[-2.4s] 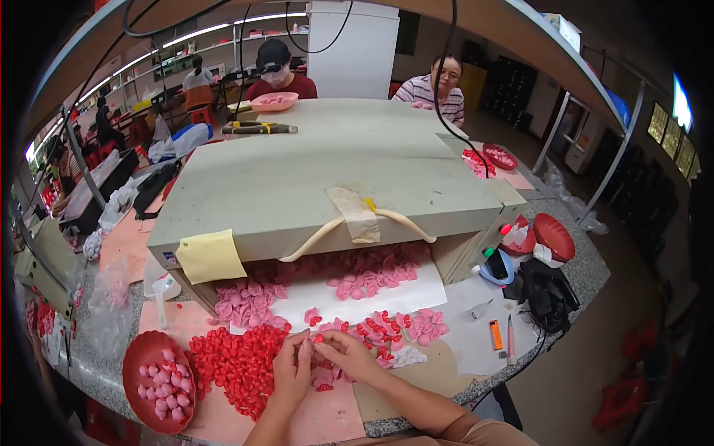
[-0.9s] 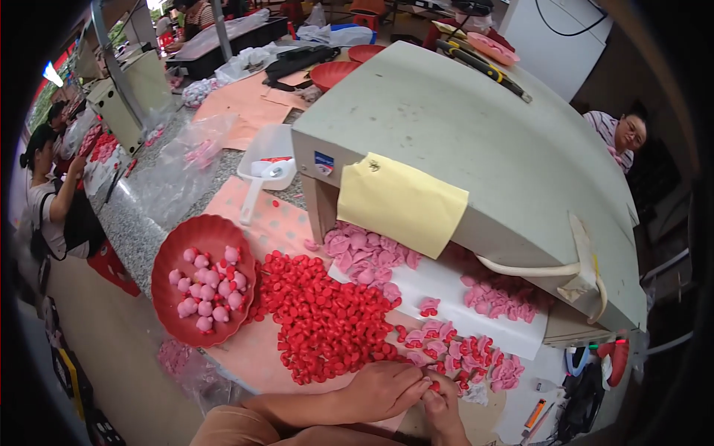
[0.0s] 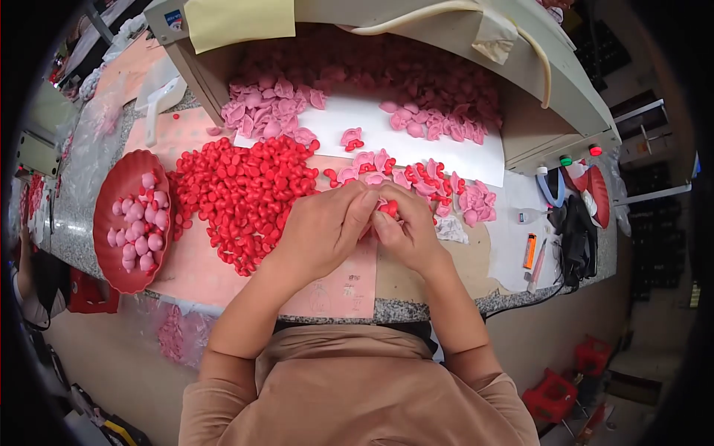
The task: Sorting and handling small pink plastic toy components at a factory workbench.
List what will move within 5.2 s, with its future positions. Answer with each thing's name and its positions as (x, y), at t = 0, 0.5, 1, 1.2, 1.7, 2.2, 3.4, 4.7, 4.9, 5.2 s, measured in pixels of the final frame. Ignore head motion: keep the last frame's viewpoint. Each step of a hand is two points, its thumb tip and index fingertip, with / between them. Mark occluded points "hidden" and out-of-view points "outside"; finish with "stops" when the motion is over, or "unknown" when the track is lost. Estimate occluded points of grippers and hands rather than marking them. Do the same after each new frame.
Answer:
pink plastic toy shell: hidden (378, 202) (367, 214) (370, 193) hidden hidden hidden hidden hidden hidden
pink plastic toy shell: hidden hidden hidden hidden hidden hidden (304, 169) (352, 184) (340, 190) (355, 199)
small red plastic toy part: hidden hidden hidden hidden hidden hidden hidden hidden (358, 185) (373, 192)
left hand: (371, 202)/(364, 202) (370, 197)/(362, 195) (356, 210)/(351, 216) (356, 195)/(354, 205) (317, 154)/(310, 149) (402, 131)/(397, 117) (301, 142)/(311, 135) (371, 191)/(365, 176) (359, 203)/(353, 192) (362, 206)/(360, 198)
right hand: (371, 219)/(370, 197) (370, 210)/(359, 209) (359, 223)/(358, 216) (361, 208)/(361, 202) (466, 229)/(469, 232) (442, 226)/(447, 220) (330, 217)/(330, 194) (383, 196)/(374, 179) (368, 191)/(359, 171) (380, 194)/(365, 179)

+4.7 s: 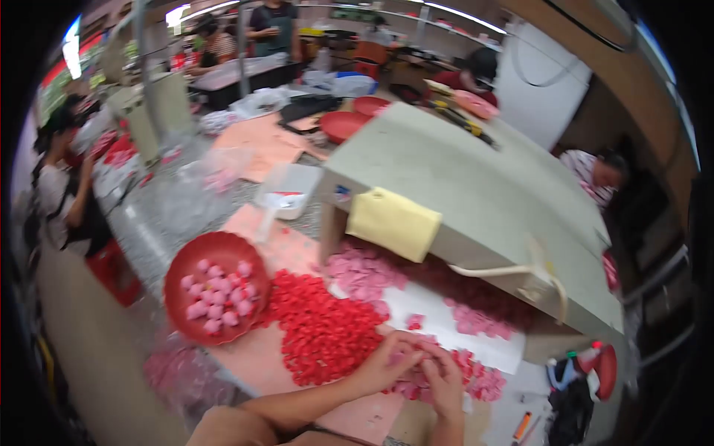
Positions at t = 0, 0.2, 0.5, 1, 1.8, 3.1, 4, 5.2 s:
pink plastic toy shell: (406, 348) (396, 349) (404, 358) (403, 341) (408, 346) hidden hidden (415, 363)
small red plastic toy part: hidden (410, 350) (419, 358) (431, 349) (415, 350) (420, 351) (418, 376) (421, 366)
left hand: (417, 357)/(417, 345) (406, 362)/(404, 353) (407, 364)/(407, 358) (406, 341)/(414, 332) (407, 349)/(408, 341) (409, 352)/(402, 348) (408, 369)/(406, 364) (412, 356)/(409, 359)
right hand: (424, 362)/(422, 348) (416, 357)/(415, 341) (423, 361)/(417, 347) (432, 355)/(429, 336) (413, 359)/(415, 342) (414, 358)/(416, 349) (406, 375)/(400, 370) (415, 363)/(396, 364)

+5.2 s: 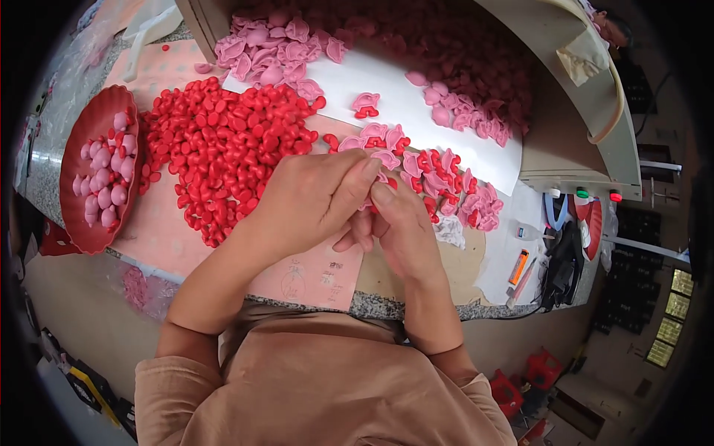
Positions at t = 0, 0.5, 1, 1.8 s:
pink plastic toy shell: (379, 180) (370, 189) (367, 194) hidden
small red plastic toy part: (390, 184) (383, 197) (378, 202) hidden
left hand: (372, 167)/(368, 174) (364, 175)/(361, 179) (362, 181)/(351, 197) (429, 123)/(441, 107)
right hand: (379, 180)/(349, 184) (361, 204)/(348, 184) (359, 213)/(353, 205) (431, 200)/(441, 184)

